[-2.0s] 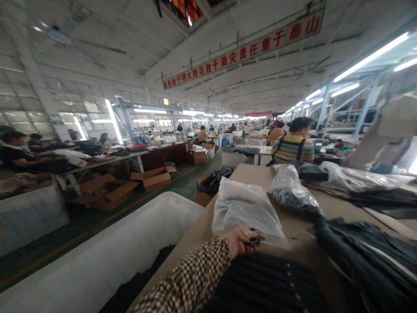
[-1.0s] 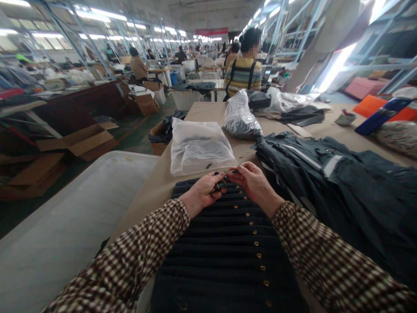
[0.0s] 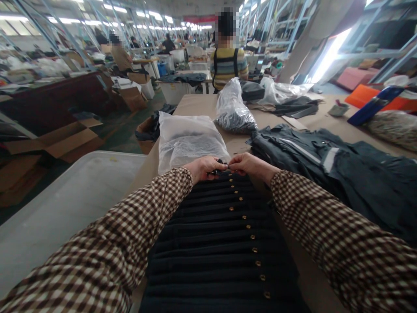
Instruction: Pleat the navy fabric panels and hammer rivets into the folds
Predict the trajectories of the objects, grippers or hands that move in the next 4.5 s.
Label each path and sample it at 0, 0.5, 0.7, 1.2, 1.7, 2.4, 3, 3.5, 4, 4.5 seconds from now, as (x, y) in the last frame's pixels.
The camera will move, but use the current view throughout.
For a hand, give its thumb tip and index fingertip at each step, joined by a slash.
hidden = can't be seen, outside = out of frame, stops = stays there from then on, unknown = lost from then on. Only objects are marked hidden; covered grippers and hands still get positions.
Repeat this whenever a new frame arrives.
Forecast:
handful of small black and metal fasteners: (218, 168) (219, 168) (219, 168) (218, 168) (209, 167) (217, 166) (218, 168) (213, 168) (208, 169) (214, 167)
left hand: (229, 169)/(226, 166) (226, 171)/(224, 167) (225, 173)/(224, 167) (225, 173)/(223, 168) (216, 170)/(213, 166) (224, 171)/(222, 168) (224, 172)/(222, 170) (220, 170)/(218, 167) (220, 167)/(216, 167) (223, 166)/(220, 166)
right hand: (228, 169)/(229, 170) (234, 173)/(231, 175) (234, 174)/(229, 177) (236, 175)/(226, 175) (235, 176)/(228, 177) (232, 174)/(228, 174) (236, 175)/(227, 174) (230, 169)/(225, 169) (214, 169)/(213, 169) (231, 168)/(230, 169)

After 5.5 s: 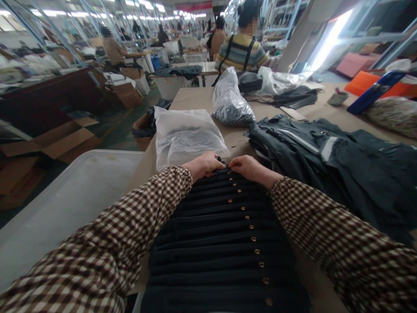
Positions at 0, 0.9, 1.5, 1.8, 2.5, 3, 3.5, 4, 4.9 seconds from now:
handful of small black and metal fasteners: (220, 160) (219, 163) (216, 162) (213, 161) (215, 167) (221, 170) (221, 170) (218, 170) (216, 179)
left hand: (225, 168)/(223, 166) (224, 171)/(222, 170) (221, 172)/(219, 171) (220, 171)/(216, 170) (224, 175)/(221, 175) (226, 177)/(224, 177) (225, 178)/(224, 179) (222, 179)/(219, 179) (230, 172)/(226, 175)
right hand: (231, 169)/(229, 170) (231, 172)/(229, 173) (233, 172)/(229, 173) (224, 165)/(222, 166) (226, 169)/(229, 175) (235, 177)/(232, 178) (236, 178)/(232, 180) (236, 177)/(234, 179) (235, 171)/(234, 171)

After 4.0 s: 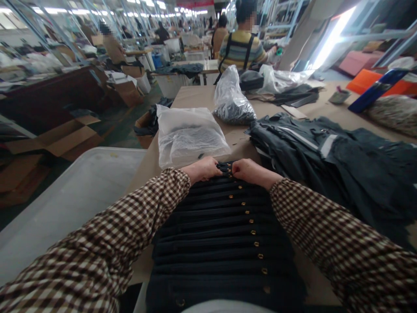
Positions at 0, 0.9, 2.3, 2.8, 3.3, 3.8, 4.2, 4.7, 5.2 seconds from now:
handful of small black and metal fasteners: (220, 167) (217, 175) (227, 170) (227, 171) (220, 166) (222, 176) (222, 176) (227, 173) (228, 175)
left hand: (223, 175)/(221, 175) (231, 169)/(228, 171) (229, 181)/(228, 181) (228, 181)/(226, 180) (226, 173)/(223, 176) (231, 168)/(230, 170) (233, 169)/(231, 174) (236, 181)/(234, 181) (237, 180)/(233, 182)
right hand: (237, 174)/(235, 176) (236, 167)/(235, 167) (240, 180)/(235, 181) (240, 179)/(236, 182) (236, 174)/(233, 176) (233, 170)/(233, 167) (234, 174)/(235, 173) (239, 180)/(237, 179) (241, 181)/(237, 183)

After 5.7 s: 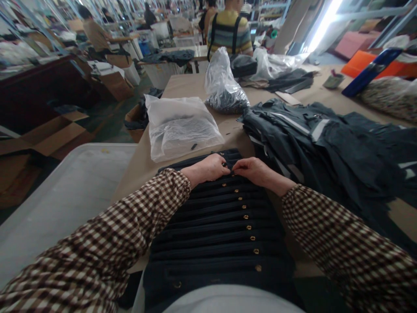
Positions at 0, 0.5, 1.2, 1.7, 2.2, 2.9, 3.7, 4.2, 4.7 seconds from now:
handful of small black and metal fasteners: (224, 165) (226, 166) (221, 164) (211, 168) (212, 172) (211, 176) (216, 176) (215, 190) hidden
left hand: (230, 172)/(227, 174) (228, 173)/(226, 175) (227, 172)/(230, 168) (223, 170)/(223, 170) (220, 180)/(218, 182) (214, 181)/(215, 184) (228, 188)/(230, 175) (229, 181)/(228, 187) (234, 188)/(230, 190)
right hand: (236, 171)/(232, 173) (238, 173)/(233, 174) (228, 165)/(224, 165) (228, 159)/(229, 158) (227, 179)/(223, 181) (229, 180)/(224, 183) (217, 177)/(217, 180) (232, 178)/(235, 180) (237, 189)/(232, 187)

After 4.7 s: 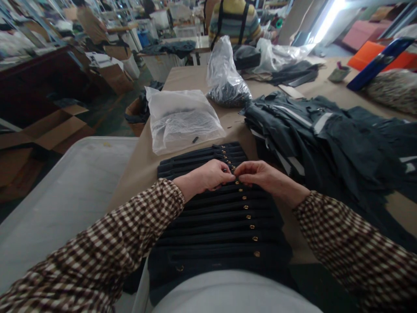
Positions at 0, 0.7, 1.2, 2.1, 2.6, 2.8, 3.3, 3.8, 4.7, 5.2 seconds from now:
left hand: (235, 179)/(231, 181) (231, 180)/(229, 183) (229, 181)/(233, 174) (239, 187)/(237, 188) (233, 187)/(232, 192) (233, 187)/(232, 192) (229, 188)/(228, 192) (236, 171)/(232, 176) (243, 193)/(238, 196) (240, 196)/(236, 201)
right hand: (238, 180)/(233, 178) (242, 180)/(237, 182) (223, 176)/(220, 174) (245, 188)/(242, 185) (246, 187)/(241, 190) (246, 188)/(241, 191) (247, 187)/(243, 189) (226, 195)/(223, 193) (249, 190)/(248, 193) (250, 196)/(244, 198)

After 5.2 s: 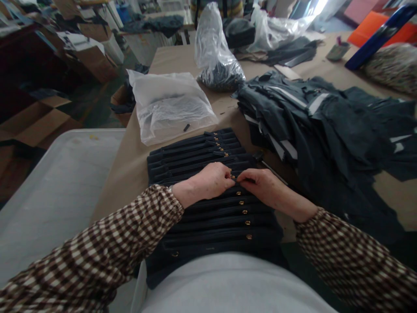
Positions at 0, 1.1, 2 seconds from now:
handful of small black and metal fasteners: hidden (216, 183) (221, 192)
left hand: (232, 182)/(228, 188) (227, 155)/(230, 174) (237, 180)/(235, 189)
right hand: (243, 182)/(236, 184) (223, 186)/(217, 177) (242, 180)/(240, 180)

